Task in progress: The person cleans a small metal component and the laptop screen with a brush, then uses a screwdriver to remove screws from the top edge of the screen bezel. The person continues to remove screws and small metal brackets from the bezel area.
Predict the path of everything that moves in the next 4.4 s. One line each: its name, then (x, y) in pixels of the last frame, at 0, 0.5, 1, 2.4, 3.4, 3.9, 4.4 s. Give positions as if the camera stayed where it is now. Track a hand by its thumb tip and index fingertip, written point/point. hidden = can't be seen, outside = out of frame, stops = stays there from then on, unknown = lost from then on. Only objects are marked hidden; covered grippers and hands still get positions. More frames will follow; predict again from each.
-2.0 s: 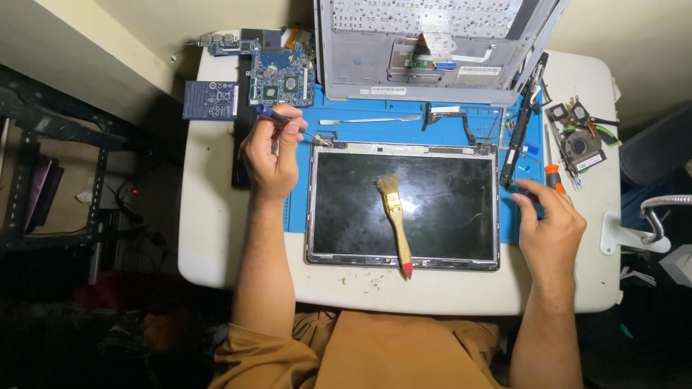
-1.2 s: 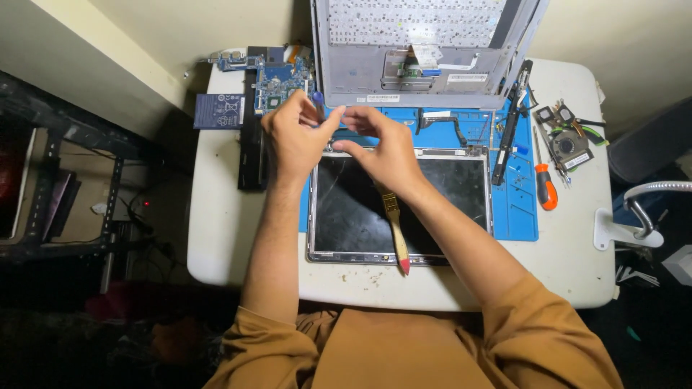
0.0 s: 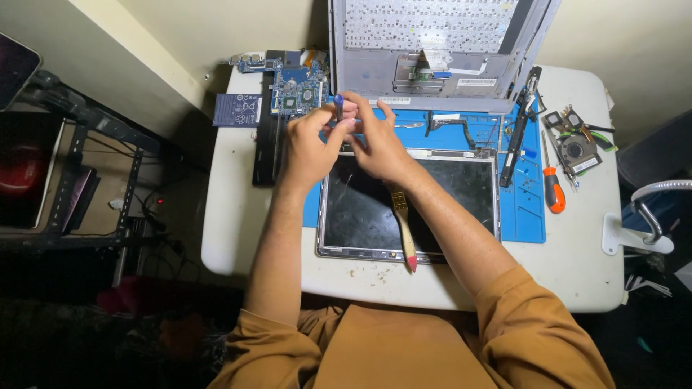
blue-capped precision screwdriver: (339, 115) (276, 113) (282, 121) (386, 156) (353, 195) (341, 190) (339, 181)
small metal hinge bracket: (342, 141) (342, 141) (342, 141) (342, 141) (423, 204) (429, 202) (470, 192)
left hand: (357, 117)/(354, 111) (294, 101)/(287, 114) (260, 108)/(262, 119) (404, 171)/(405, 171) (346, 229)/(342, 209) (332, 244)/(325, 194) (343, 258)/(324, 188)
right hand: (346, 139)/(340, 97) (352, 150)/(351, 131) (497, 167)/(487, 158) (450, 212)/(451, 182) (434, 210)/(427, 199) (447, 198)/(434, 197) (483, 191)/(475, 184)

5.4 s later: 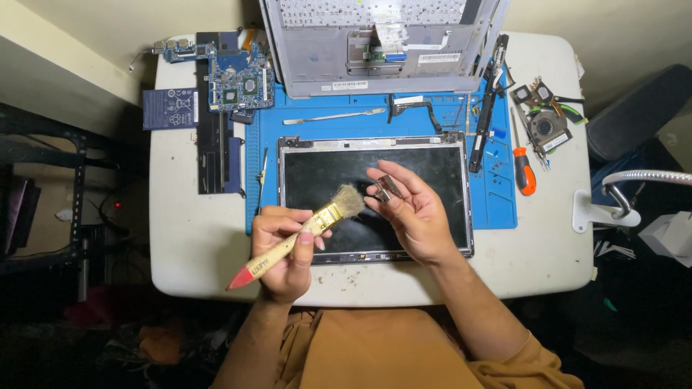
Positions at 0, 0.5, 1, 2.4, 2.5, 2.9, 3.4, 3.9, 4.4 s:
wooden paintbrush with red tip: (297, 238) (307, 225) (292, 230) (316, 237) (298, 217) (273, 226) (316, 245) (287, 218) (311, 227)
small metal hinge bracket: (386, 189) (374, 194) (374, 194) (375, 210) (370, 204) (367, 204) (373, 200) (376, 205) (386, 200)
left hand: (306, 233)/(295, 231) (320, 217)/(304, 225) (304, 220)/(293, 226) (334, 226)/(321, 237) (311, 206)/(303, 220) (282, 213)/(273, 222) (335, 236)/(323, 246) (297, 204)/(291, 218) (324, 216)/(312, 226)
right hand: (388, 196)/(383, 163) (371, 203)/(367, 176) (375, 199)/(368, 171) (369, 208)/(360, 181) (376, 209)/(365, 183) (380, 198)/(371, 192) (383, 196)/(383, 187) (388, 200)/(385, 194) (392, 197)/(392, 195)

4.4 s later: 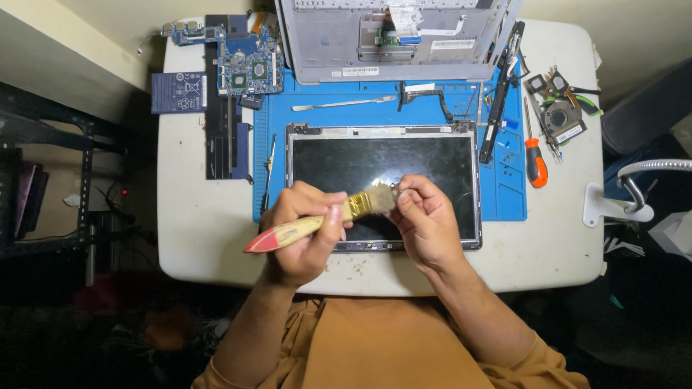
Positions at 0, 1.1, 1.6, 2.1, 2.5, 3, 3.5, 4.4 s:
wooden paintbrush with red tip: (322, 219) (376, 239) (367, 245) (284, 176) (311, 187) (329, 232) (325, 249) (296, 116)
small metal hinge bracket: (397, 194) (397, 192) (394, 189) (416, 179) (426, 180) stops
left hand: (336, 209)/(323, 219) (388, 234)/(384, 248) (383, 235)/(368, 256) (295, 162)/(282, 171) (320, 193)/(324, 194) (342, 239)/(338, 245) (343, 251)/(341, 261) (300, 107)/(289, 115)
right hand: (402, 192)/(402, 190) (396, 190)/(424, 182) (388, 193)/(421, 188) (420, 176)/(447, 171) (431, 177)/(450, 173) (434, 177)/(453, 171) stops

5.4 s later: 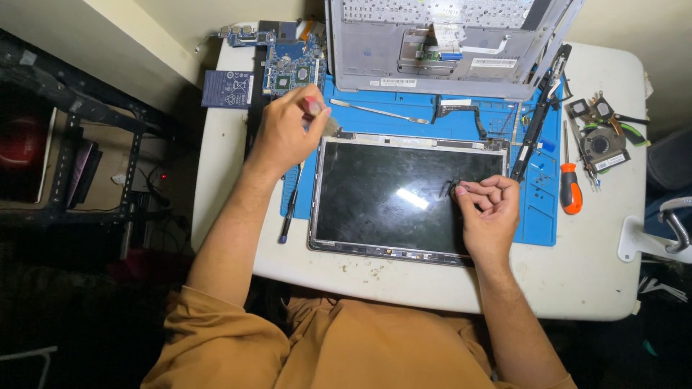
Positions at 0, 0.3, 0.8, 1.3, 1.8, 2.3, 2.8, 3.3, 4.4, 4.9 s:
wooden paintbrush with red tip: (322, 116) (315, 114) (355, 134) (371, 195) (367, 171) (448, 261) (439, 211) (442, 193) (524, 225) (515, 183)
small metal hinge bracket: (453, 188) (454, 190) (456, 190) (460, 183) (507, 180) (509, 178) (515, 176) (526, 173) (551, 176) (547, 177)
left hand: (325, 109)/(317, 116) (327, 106)/(321, 116) (358, 132)/(353, 138) (383, 198)/(383, 203) (369, 174)/(377, 173) (459, 266)/(466, 262) (446, 212)/(448, 212) (446, 203)/(453, 206) (536, 244)/(529, 239) (532, 194)/(524, 193)
right hand: (461, 188)/(487, 183) (463, 188)/(489, 184) (465, 189)/(490, 185) (470, 184)/(491, 180) (516, 178)/(538, 177) (518, 181)/(522, 173) (521, 183)/(527, 171) (534, 183)/(541, 171) (553, 188)/(560, 178) (552, 189)/(559, 179)

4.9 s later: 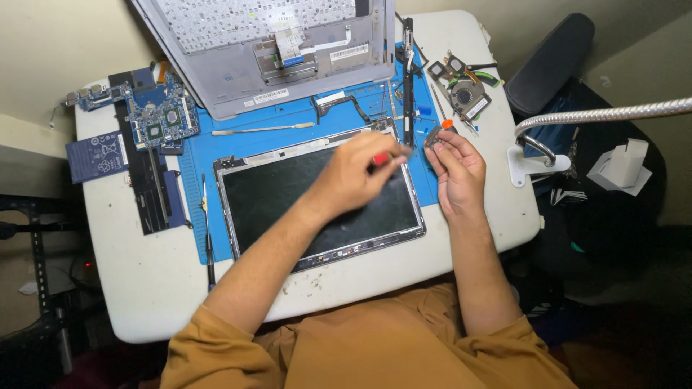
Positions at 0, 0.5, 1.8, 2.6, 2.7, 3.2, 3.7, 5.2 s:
blue-capped precision screwdriver: (208, 232) (208, 232) (208, 232) (208, 232) hidden hidden hidden (180, 221)
wooden paintbrush with red tip: (391, 155) (371, 139) (197, 137) (181, 139) (194, 135) (237, 161) (242, 176) (290, 205)
small metal hinge bracket: (431, 137) (432, 138) (422, 140) (422, 140) (432, 142) (434, 182) (434, 182) hidden
left hand: (407, 159)/(402, 160) (390, 146)/(377, 149) (219, 128)/(208, 138) (211, 126)/(199, 136) (222, 125)/(214, 136) (249, 151)/(245, 158) (260, 171)/(254, 177) (176, 246)/(175, 229)
right hand: (439, 146)/(442, 135) (437, 147)/(441, 134) (430, 147)/(433, 135) (429, 145)/(432, 135) (441, 147)/(444, 138) (444, 176)/(444, 161) (445, 157)/(448, 167) (408, 119)/(407, 113)

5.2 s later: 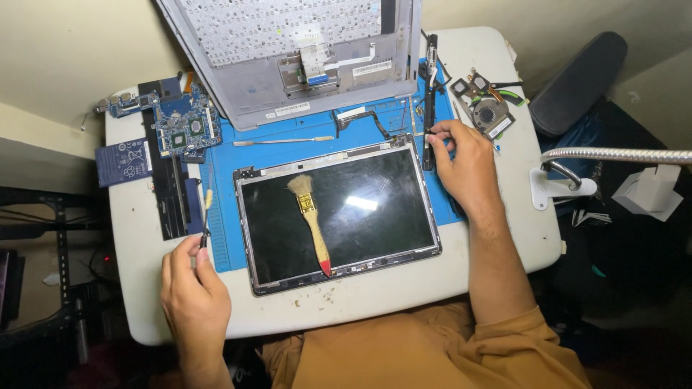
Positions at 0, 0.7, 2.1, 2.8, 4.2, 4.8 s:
blue-capped precision screwdriver: (204, 232) (407, 93) (353, 84) (390, 104) (414, 102) (419, 107)
left hand: (198, 256)/(198, 240) (423, 93)/(418, 83) (362, 76)/(358, 69) (397, 97)/(394, 94) (433, 109)/(402, 105) (427, 105)/(443, 86)
right hand: (433, 138)/(433, 132) (403, 133)/(402, 131) (401, 140)/(399, 140) (407, 138)/(404, 147) (408, 141)/(404, 133) (406, 129)/(399, 127)

